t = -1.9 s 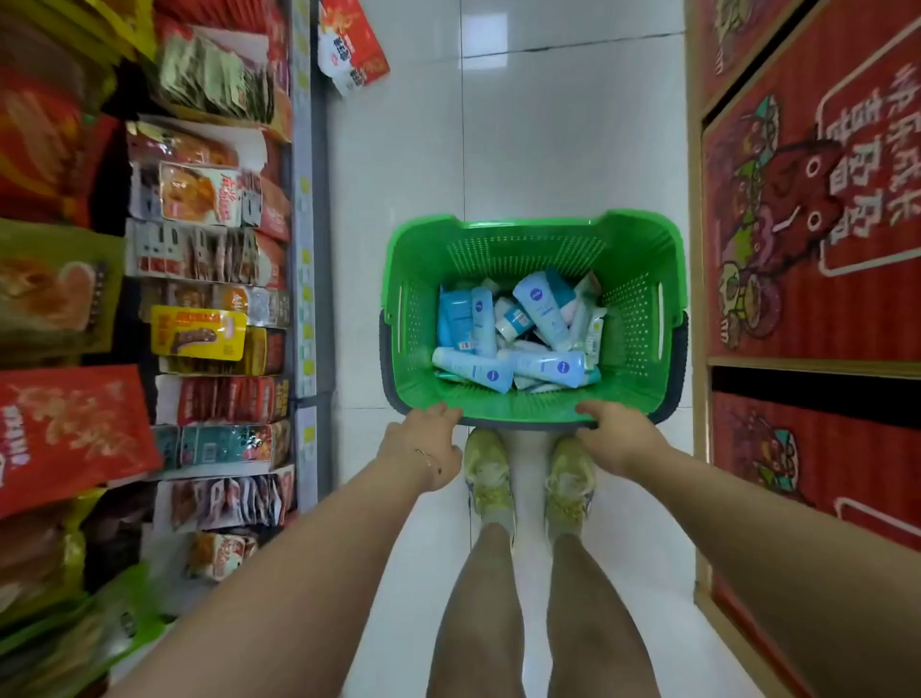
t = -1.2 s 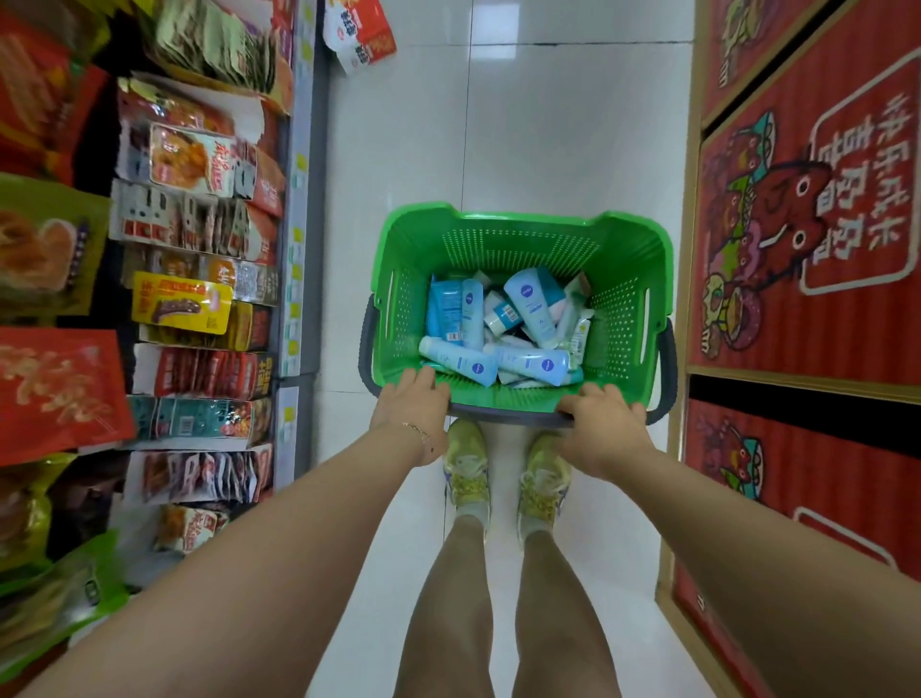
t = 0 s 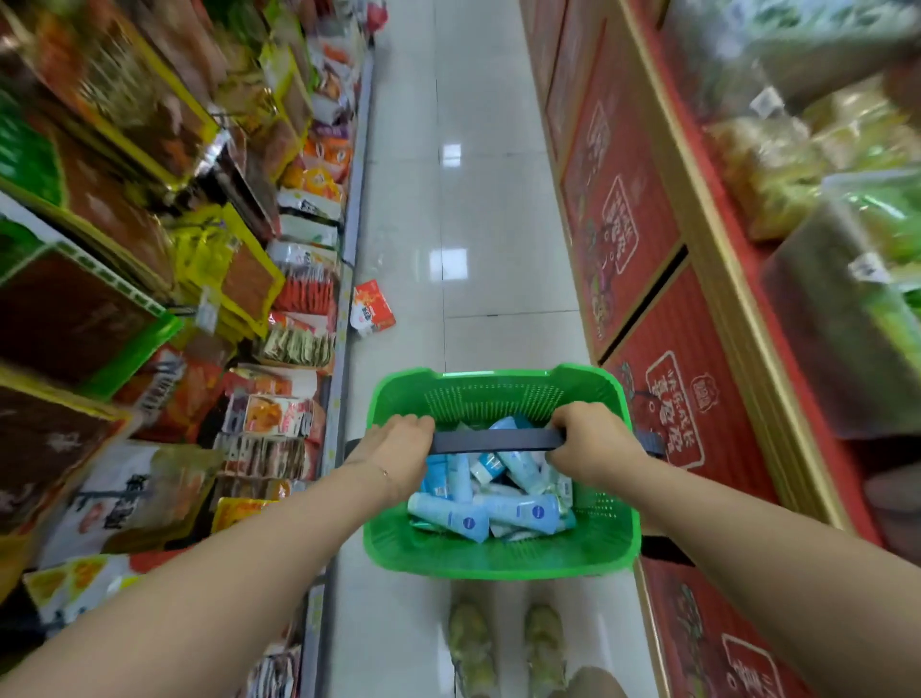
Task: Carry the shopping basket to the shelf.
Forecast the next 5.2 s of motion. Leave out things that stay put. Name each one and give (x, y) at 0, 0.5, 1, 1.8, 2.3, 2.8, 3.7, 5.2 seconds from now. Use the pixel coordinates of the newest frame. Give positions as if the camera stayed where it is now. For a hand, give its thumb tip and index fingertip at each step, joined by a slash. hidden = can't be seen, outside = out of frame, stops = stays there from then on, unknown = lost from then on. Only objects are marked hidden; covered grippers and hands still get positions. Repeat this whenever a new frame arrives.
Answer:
green shopping basket: (501, 472) (490, 383) (493, 171) outside outside outside outside outside
left hand: (417, 448)/(425, 434) (413, 282)/(390, 275) (407, 13)/(384, 16) outside outside outside outside outside
right hand: (560, 445)/(556, 443) (576, 275)/(581, 269) (570, 2)/(591, 10) outside outside outside outside outside

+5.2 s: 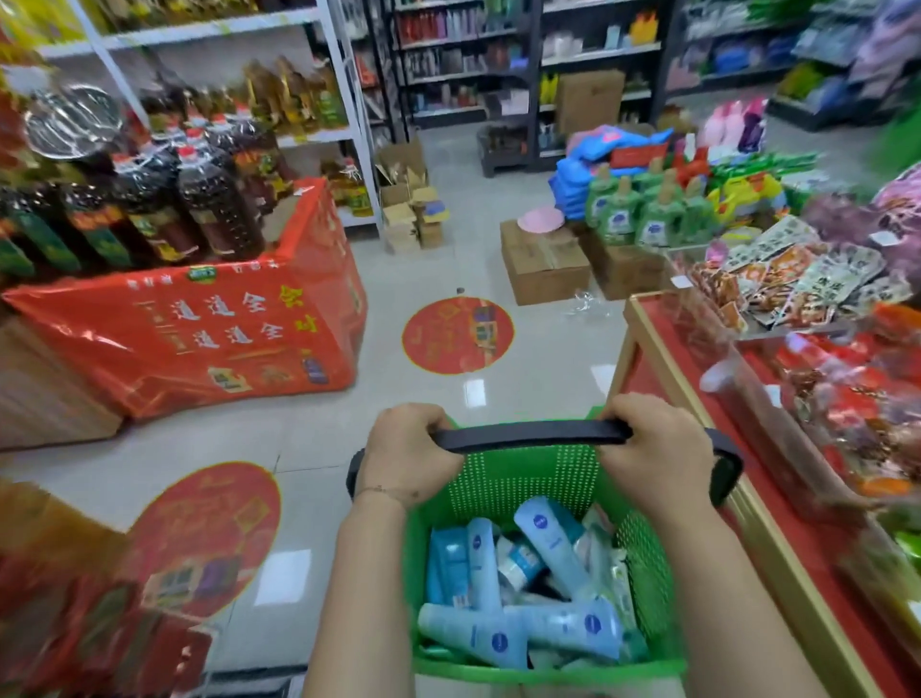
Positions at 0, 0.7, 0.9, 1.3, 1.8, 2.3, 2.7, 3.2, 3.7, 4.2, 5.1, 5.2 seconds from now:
green shopping basket: (535, 554) (490, 285) (487, 248) (477, 195) (476, 150) (483, 118) (475, 106) (464, 94) (469, 85) (481, 68) (499, 53) (504, 52)
left hand: (449, 448)/(447, 453) (439, 247)/(439, 238) (440, 223)/(440, 212) (441, 179)/(443, 170) (447, 134)/(449, 132) (457, 110)/(457, 104) (452, 101)/(454, 97) (447, 85)/(447, 80) (454, 77)/(454, 74) (467, 63)/(467, 60) (493, 47)/(491, 43) (498, 46)/(497, 43)
right hand: (619, 442)/(610, 436) (531, 239)/(523, 234) (527, 214)/(519, 206) (513, 169)/(506, 163) (507, 134)/(502, 128) (504, 103)/(501, 100) (496, 93)/(493, 90) (487, 85)/(484, 80) (489, 76)/(486, 73) (499, 63)/(497, 57) (518, 50)/(517, 45) (523, 48)/(522, 44)

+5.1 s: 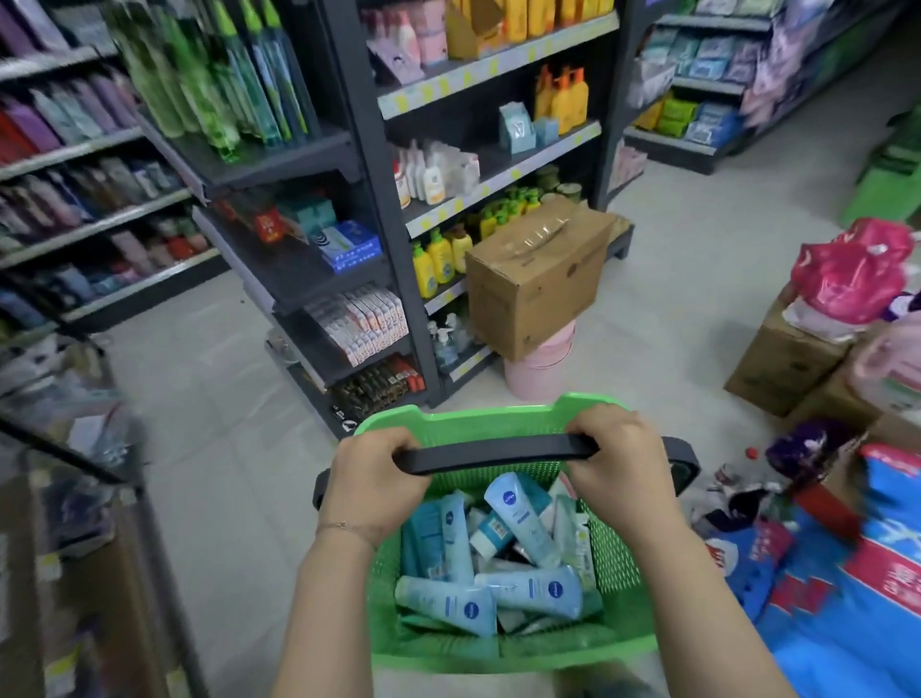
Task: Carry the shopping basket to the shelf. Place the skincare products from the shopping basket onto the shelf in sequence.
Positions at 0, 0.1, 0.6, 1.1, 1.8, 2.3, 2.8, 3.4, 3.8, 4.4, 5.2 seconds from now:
green shopping basket: (507, 535) (519, 492) (599, 299) (606, 161) (578, 104) (568, 68) (581, 70) (585, 75) (582, 89) (595, 88) (592, 106)
left hand: (416, 468)/(413, 475) (431, 434)/(428, 437) (508, 284)/(507, 279) (538, 126)/(534, 127) (518, 34)/(517, 33) (511, 21)/(508, 22) (520, 46)/(522, 41) (519, 51)/(523, 44) (511, 54)/(512, 49) (572, 76)/(559, 81) (581, 114)/(570, 144)
right hand: (595, 468)/(586, 455) (600, 432)/(591, 422) (634, 252)/(627, 249) (648, 99)/(638, 96) (601, 18)/(602, 10) (569, 9)/outside (572, 20)/(568, 17) (569, 27)/(566, 23) (558, 30)/(563, 28) (597, 70)/(611, 58) (602, 117)/(592, 121)

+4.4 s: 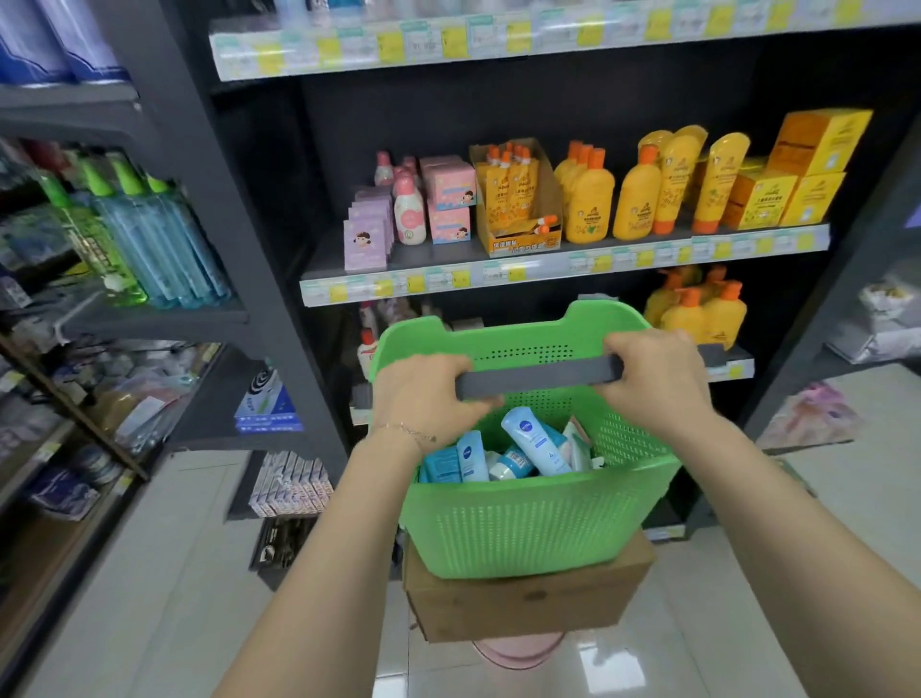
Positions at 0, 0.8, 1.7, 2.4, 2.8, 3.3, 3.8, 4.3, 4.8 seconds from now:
green shopping basket: (521, 439) (532, 452) (543, 388) stops
light blue Nivea tube: (535, 440) (535, 440) (535, 440) (542, 439) (552, 427) (534, 374) (506, 290) (467, 183) (434, 49)
left hand: (502, 388)/(453, 396) (506, 455)/(486, 482) (518, 392)/(502, 386) (517, 429)/(507, 429) (532, 420)/(523, 411) (524, 374)/(515, 360) (501, 315)/(486, 294) (466, 206)/(451, 190) (431, 69)/(420, 56)
right hand: (602, 377)/(620, 379) (559, 472)/(569, 451) (538, 362)/(536, 363) (539, 381)/(519, 386) (546, 391)/(524, 384) (534, 354)/(544, 350) (501, 249)/(509, 253) (478, 217)/(484, 198) (441, 93)/(447, 72)

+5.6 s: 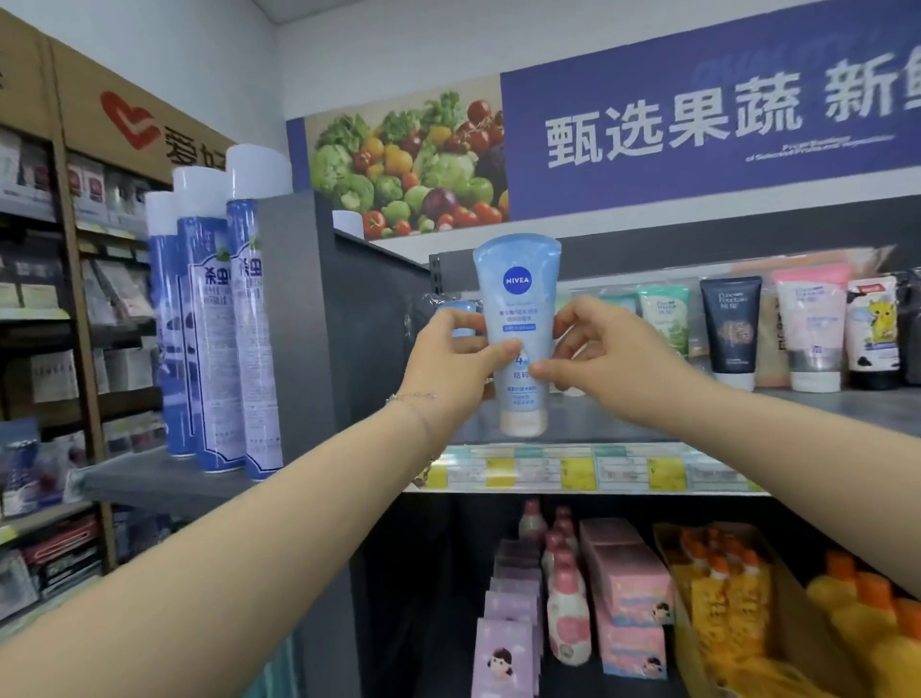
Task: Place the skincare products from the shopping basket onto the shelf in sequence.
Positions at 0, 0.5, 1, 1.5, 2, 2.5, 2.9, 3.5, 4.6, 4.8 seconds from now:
light blue Nivea tube: (520, 332) (479, 332) (467, 336) (455, 344) (457, 348) (454, 338) stops
left hand: (516, 342)/(495, 332) (476, 345)/(469, 325) (462, 351)/(468, 332) (465, 367)/(446, 338) (466, 370)/(426, 340) (462, 363)/(453, 341) (507, 349)/(505, 331) (619, 583)/(609, 550) outside outside
right hand: (524, 368)/(546, 342) (511, 354)/(492, 352) (486, 352)/(466, 350) (474, 375)/(452, 366) (470, 380)/(454, 370) (500, 345)/(500, 341) (530, 328)/(550, 339) (644, 572)/(683, 583) outside outside

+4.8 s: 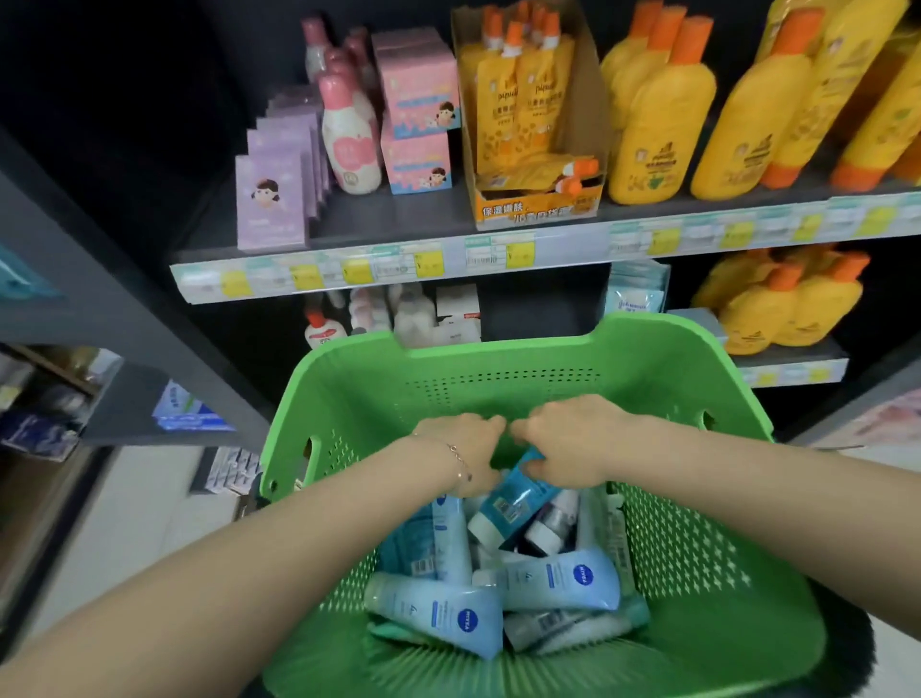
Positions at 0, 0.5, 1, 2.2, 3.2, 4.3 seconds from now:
light blue Nivea tube: (553, 581) (553, 581) (554, 588) (547, 444) (251, 43) hidden
left hand: (506, 465)/(499, 427) (509, 518)/(508, 490) (512, 516)/(519, 489) (530, 499)/(524, 436) (329, 168)/(340, 92) outside
right hand: (514, 456)/(511, 431) (553, 554)/(564, 536) (581, 591)/(560, 550) (537, 432)/(544, 398) (252, 133)/(245, 44) unknown

